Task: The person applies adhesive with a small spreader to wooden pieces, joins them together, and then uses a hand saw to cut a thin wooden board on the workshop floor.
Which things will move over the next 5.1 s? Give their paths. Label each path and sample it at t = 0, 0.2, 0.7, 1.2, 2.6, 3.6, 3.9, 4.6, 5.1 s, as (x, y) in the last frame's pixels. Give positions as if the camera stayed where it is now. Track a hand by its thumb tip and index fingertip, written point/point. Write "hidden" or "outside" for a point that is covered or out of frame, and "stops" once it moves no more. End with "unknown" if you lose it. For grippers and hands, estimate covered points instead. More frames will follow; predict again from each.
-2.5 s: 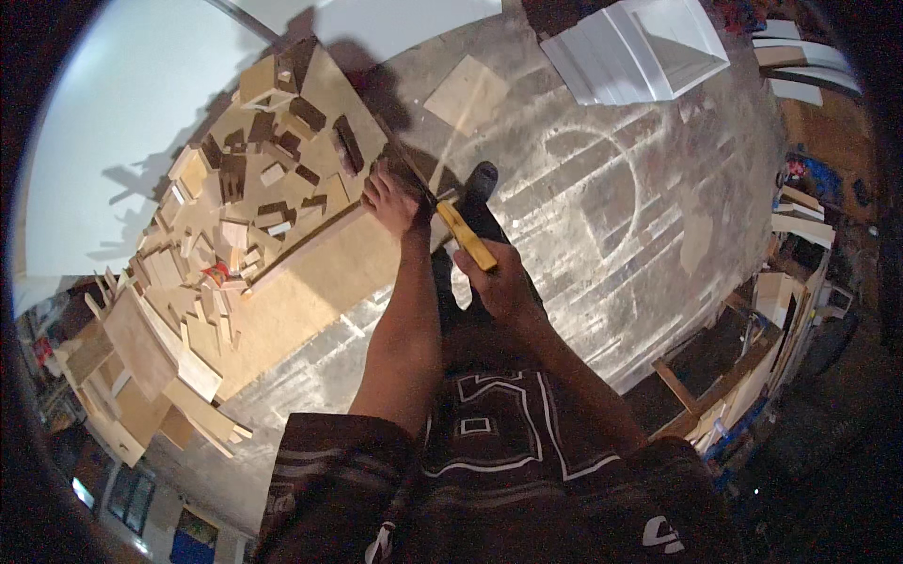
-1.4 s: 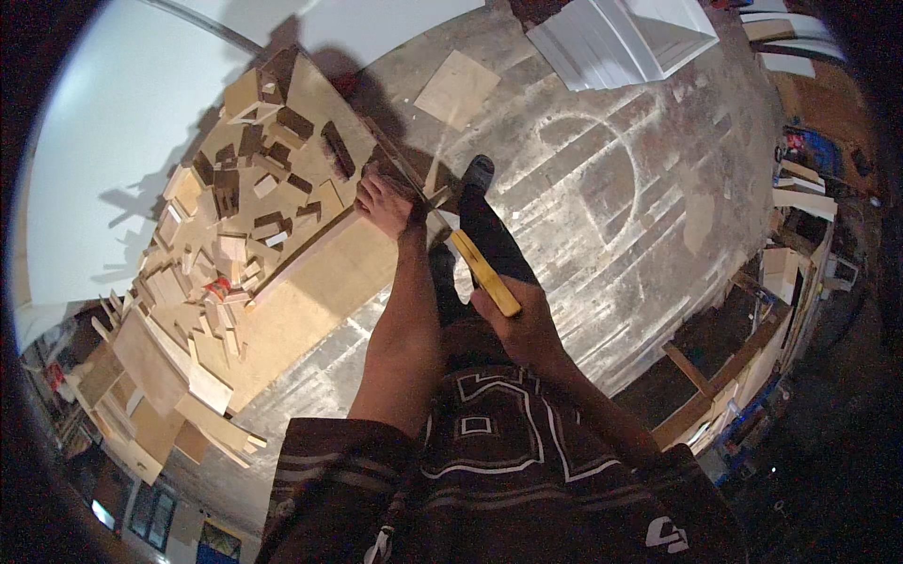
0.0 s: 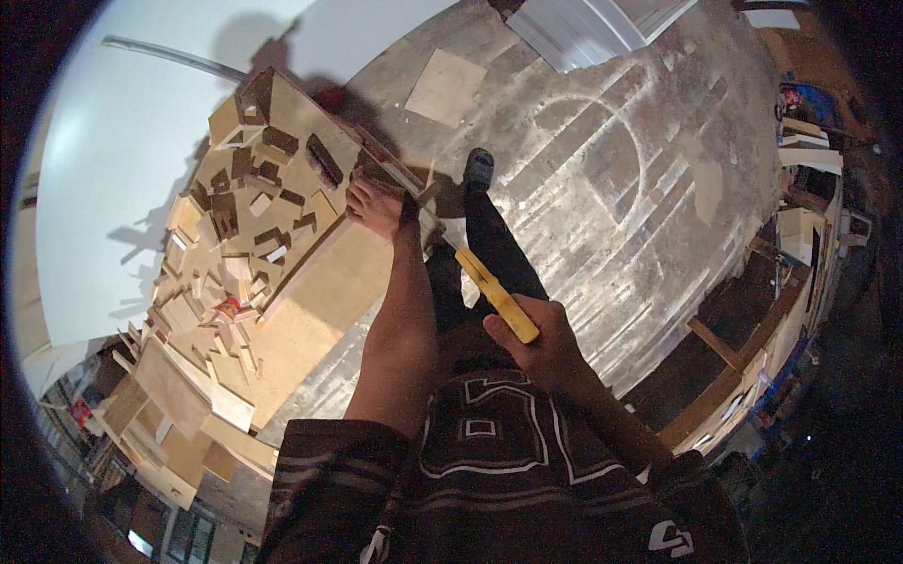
hand saw with yellow handle: (473, 266) (471, 256) (463, 248) (440, 225) (455, 242) (463, 245) (467, 249) (480, 261) (444, 223)
right hand: (485, 316)/(501, 321) (483, 308)/(497, 310) (476, 295)/(494, 303) (454, 266)/(467, 276) (464, 278)/(480, 288) (471, 282)/(484, 292) (480, 294)/(492, 300) (494, 303)/(504, 311) (460, 262)/(471, 274)

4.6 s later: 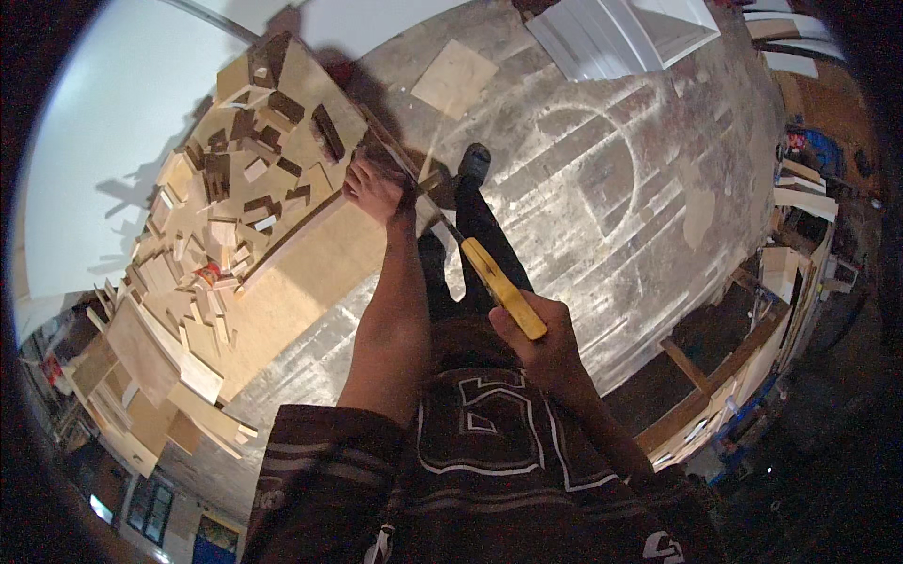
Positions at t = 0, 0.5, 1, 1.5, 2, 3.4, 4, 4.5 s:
hand saw with yellow handle: (478, 257) (444, 212) (453, 233) (467, 241) (468, 247) (456, 236) (475, 252) (457, 246)
right hand: (488, 301)/(496, 309) (456, 255)/(464, 268) (460, 271)/(471, 281) (471, 288)/(482, 294) (477, 294)/(488, 301) (467, 281)/(477, 289) (487, 295)/(496, 301) (486, 292)/(493, 299)

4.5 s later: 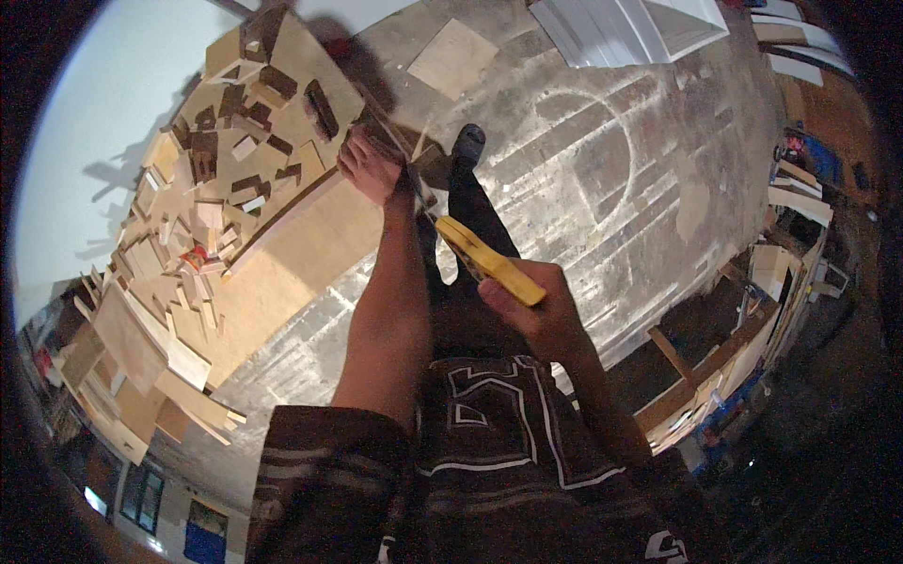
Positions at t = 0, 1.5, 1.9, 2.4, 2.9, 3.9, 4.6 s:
hand saw with yellow handle: (457, 234) (461, 218) (445, 197) (466, 230) (448, 205) (445, 154) (454, 207)
right hand: (487, 284)/(493, 290) (465, 260)/(474, 269) (459, 250)/(468, 261) (476, 275)/(488, 287) (462, 256)/(472, 265) (458, 153)/(480, 182) (473, 255)/(481, 258)

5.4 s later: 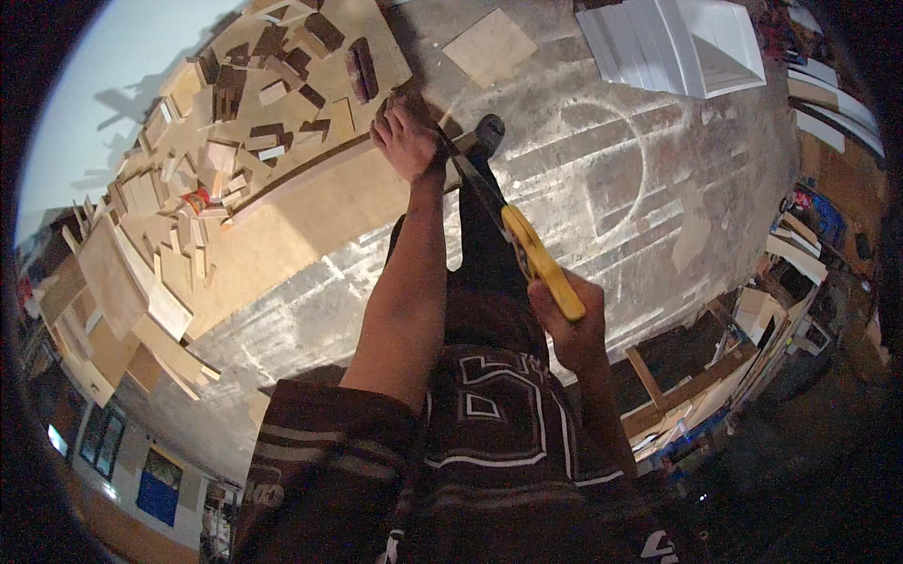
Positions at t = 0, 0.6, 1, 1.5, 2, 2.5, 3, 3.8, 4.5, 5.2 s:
hand saw with yellow handle: (519, 230) (505, 221) (498, 213) (498, 217) (495, 215) (502, 223) (502, 219) (497, 220) (496, 219) (546, 126)
right hand: (522, 279)/(525, 282) (510, 263)/(519, 279) (503, 264)/(508, 269) (508, 266)/(512, 277) (501, 265)/(509, 279) (510, 274)/(515, 286) (504, 272)/(506, 280) (505, 266)/(509, 280) (503, 270)/(511, 282) (522, 165)/(532, 162)

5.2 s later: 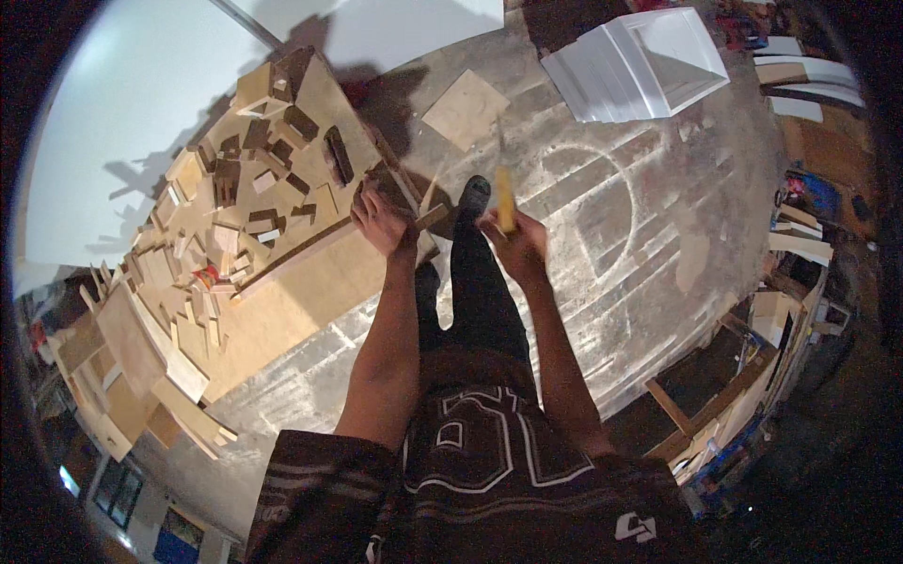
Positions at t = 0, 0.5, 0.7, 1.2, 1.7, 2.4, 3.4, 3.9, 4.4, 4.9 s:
hand saw with yellow handle: (504, 186) (440, 187) (441, 186) (443, 182) (445, 178) (440, 178) (442, 234) (432, 238) (432, 236) (451, 263)
right hand: (485, 226)/(496, 222) (439, 208)/(440, 211) (441, 208)/(444, 212) (440, 203)/(441, 207) (438, 201)/(440, 204) (438, 198)/(444, 204) (449, 273)/(457, 283) (433, 267)/(449, 280) (437, 271)/(453, 289) (447, 302)/(463, 315)

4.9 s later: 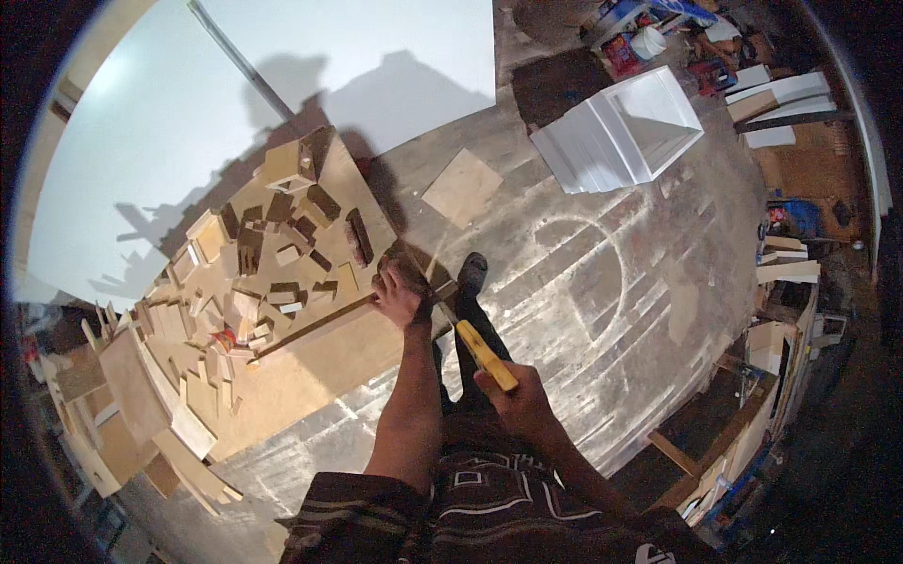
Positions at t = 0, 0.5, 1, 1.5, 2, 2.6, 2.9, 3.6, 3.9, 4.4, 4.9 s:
hand saw with yellow handle: (471, 337) (462, 327) (477, 341) (475, 335) (473, 345) (471, 345) (475, 338) (471, 337) (472, 340) (487, 352) (474, 342)
right hand: (470, 370)/(483, 382) (465, 363)/(476, 377) (478, 377)/(489, 391) (484, 368)/(492, 381) (479, 385)/(489, 390) (481, 385)/(489, 395) (485, 377)/(495, 384) (483, 378)/(494, 389) (484, 384)/(492, 387) (493, 390)/(506, 402) (484, 381)/(497, 393)

